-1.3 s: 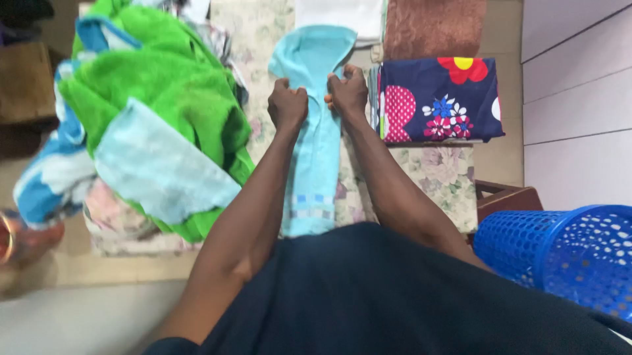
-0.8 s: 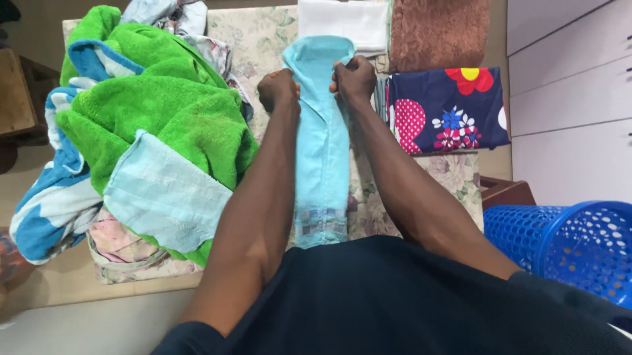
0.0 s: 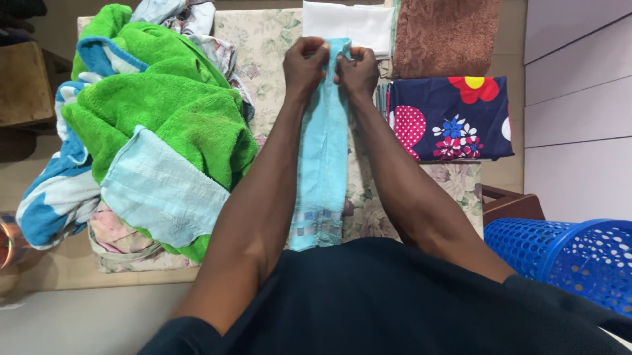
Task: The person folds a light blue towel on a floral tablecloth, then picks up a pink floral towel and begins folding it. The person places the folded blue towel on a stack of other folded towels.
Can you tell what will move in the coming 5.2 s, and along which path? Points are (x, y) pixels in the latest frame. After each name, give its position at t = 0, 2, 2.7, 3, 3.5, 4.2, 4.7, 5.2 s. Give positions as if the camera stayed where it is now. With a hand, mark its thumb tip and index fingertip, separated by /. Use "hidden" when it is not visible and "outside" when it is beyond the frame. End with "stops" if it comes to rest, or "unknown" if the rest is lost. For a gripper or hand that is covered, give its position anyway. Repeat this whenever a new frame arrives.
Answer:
light blue towel with checkered band: (324, 146) (329, 123) (327, 129) (324, 133) (316, 146) (315, 173) (313, 216) (309, 225)
left hand: (325, 47)/(322, 44) (335, 145)/(329, 144) (333, 127)/(324, 127) (326, 136)/(313, 133) (336, 181)/(318, 177) (330, 212)/(315, 208) (312, 248)/(298, 238) (302, 263)/(303, 257)

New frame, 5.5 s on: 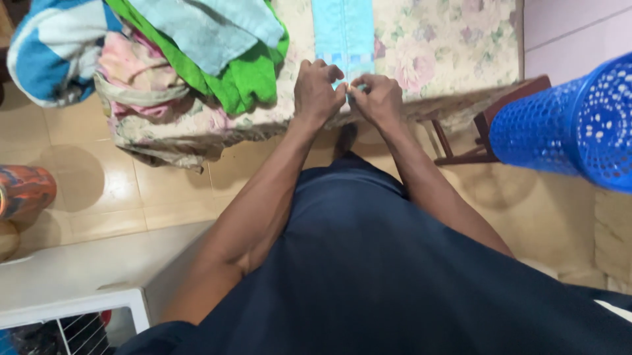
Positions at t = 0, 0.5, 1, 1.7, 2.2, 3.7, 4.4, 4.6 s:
light blue towel with checkered band: (344, 30) outside outside outside outside outside (345, 2) (349, 9)
left hand: (344, 84)/(339, 79) (346, 8)/(345, 2) outside outside outside outside (323, 8)/outside (335, 29)/(314, 18)
right hand: (350, 86)/(355, 81) (348, 0)/(349, 3) outside outside outside outside (369, 9)/outside (367, 23)/(382, 12)

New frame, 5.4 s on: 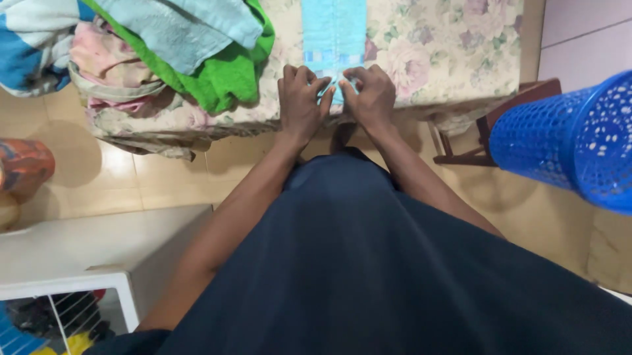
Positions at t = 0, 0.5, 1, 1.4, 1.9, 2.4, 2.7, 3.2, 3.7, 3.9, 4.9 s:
light blue towel with checkered band: (334, 35) (337, 61) (338, 30) (344, 11) outside outside outside outside outside outside outside
left hand: (335, 89)/(331, 78) (324, 93)/(325, 88) (331, 93)/(330, 76) (337, 92)/(332, 84) (326, 70)/(309, 64) (322, 37)/(316, 40) outside outside outside outside (316, 5)/(312, 8)
right hand: (344, 81)/(350, 73) (338, 106)/(346, 95) (348, 89)/(356, 78) (356, 80)/(367, 76) (353, 76)/(369, 83) (362, 45)/(359, 39) outside outside outside outside (373, 2)/(372, 3)

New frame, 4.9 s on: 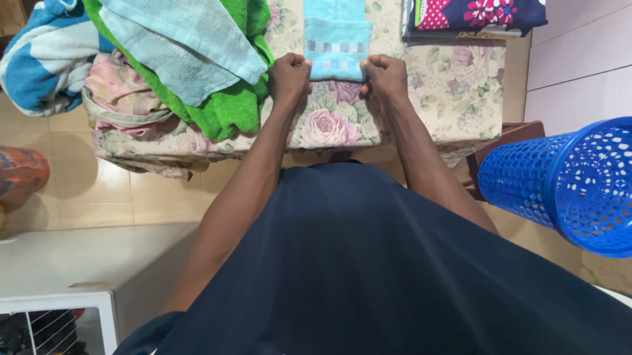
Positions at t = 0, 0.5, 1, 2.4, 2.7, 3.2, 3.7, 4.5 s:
light blue towel with checkered band: (336, 35) (339, 22) (342, 16) outside outside outside outside (338, 5)
left hand: (311, 63)/(308, 63) (310, 57)/(302, 58) (320, 29)/(304, 22) (315, 14)/(308, 12) (312, 11)/(306, 7) outside outside outside
right hand: (363, 64)/(363, 63) (365, 57)/(367, 54) (365, 27)/(368, 30) (359, 25)/(369, 21) (358, 17)/(367, 10) outside outside outside

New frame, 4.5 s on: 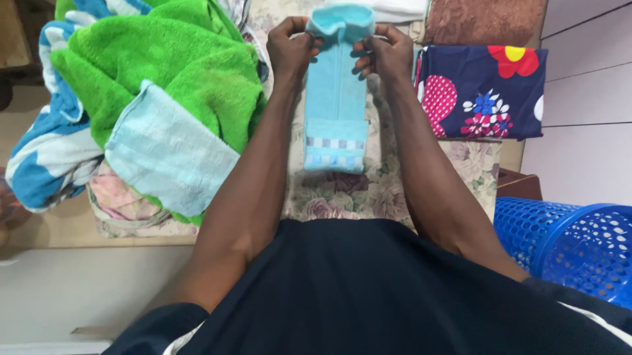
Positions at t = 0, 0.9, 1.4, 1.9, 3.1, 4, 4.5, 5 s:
light blue towel with checkered band: (336, 91) (330, 107) (330, 109) (335, 112) (331, 121) (331, 144) (332, 130) (333, 121)
left hand: (310, 30)/(312, 23) (307, 91)/(297, 81) (308, 94)/(297, 84) (325, 85)/(322, 60) (301, 119)/(298, 109) (306, 150)/(298, 145) (303, 146)/(293, 141) (308, 138)/(290, 133)
right hand: (369, 36)/(365, 32) (356, 93)/(365, 81) (359, 91)/(372, 82) (346, 79)/(351, 62) (368, 120)/(370, 114) (356, 155)/(363, 146) (360, 147)/(368, 140) (357, 141)/(368, 142)

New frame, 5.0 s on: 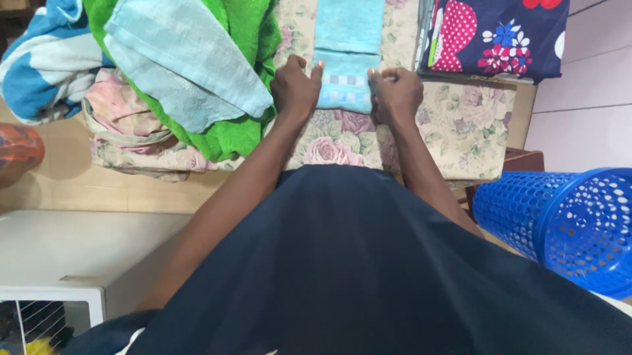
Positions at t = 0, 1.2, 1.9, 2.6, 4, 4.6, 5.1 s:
light blue towel with checkered band: (347, 53) (345, 35) (348, 25) (343, 21) (344, 11) (348, 28) (346, 32)
left hand: (320, 69)/(303, 67) (317, 20)/(320, 34) (326, 19)/(312, 13) (322, 17)/(306, 9) (344, 23)/outside (340, 27)/outside (332, 10)/outside
right hand: (370, 75)/(381, 80) (389, 37)/(382, 33) (364, 24)/(373, 15) (364, 17)/(382, 1) (347, 21)/outside (357, 26)/outside (360, 24)/(367, 22)

